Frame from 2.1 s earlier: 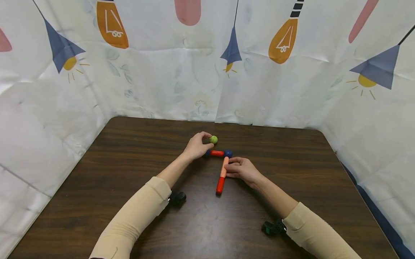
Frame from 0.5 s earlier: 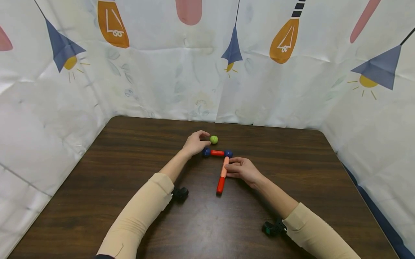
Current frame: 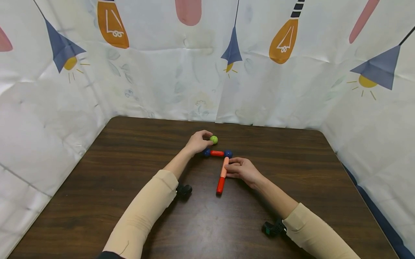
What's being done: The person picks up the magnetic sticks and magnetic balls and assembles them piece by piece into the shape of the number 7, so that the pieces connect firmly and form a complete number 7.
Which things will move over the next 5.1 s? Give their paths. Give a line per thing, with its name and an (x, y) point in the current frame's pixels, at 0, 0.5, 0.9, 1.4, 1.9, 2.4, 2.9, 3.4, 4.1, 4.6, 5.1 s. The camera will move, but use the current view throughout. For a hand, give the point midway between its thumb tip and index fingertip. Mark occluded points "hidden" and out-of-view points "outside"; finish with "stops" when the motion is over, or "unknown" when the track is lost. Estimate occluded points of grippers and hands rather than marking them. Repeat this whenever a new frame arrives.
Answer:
green magnetic ball: (214, 140) (214, 139) (214, 139) (214, 140) (213, 138) (212, 136) (213, 140) (215, 145) (214, 147) (214, 151) (214, 155)
left hand: (207, 139) (208, 138) (209, 138) (210, 139) (207, 138) (207, 136) (209, 140) (210, 145) (209, 148) (210, 152) (210, 155)

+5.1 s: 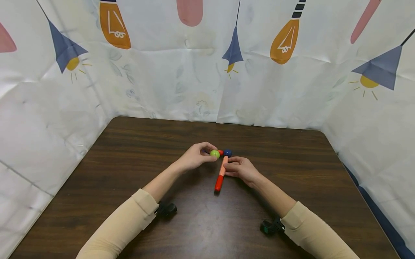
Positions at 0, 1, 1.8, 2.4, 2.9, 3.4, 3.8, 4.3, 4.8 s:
green magnetic ball: (215, 155) (210, 165) (209, 173) (212, 179) (212, 181) (211, 185) stops
left hand: (211, 155) (206, 167) (205, 175) (207, 182) (207, 184) (207, 188) stops

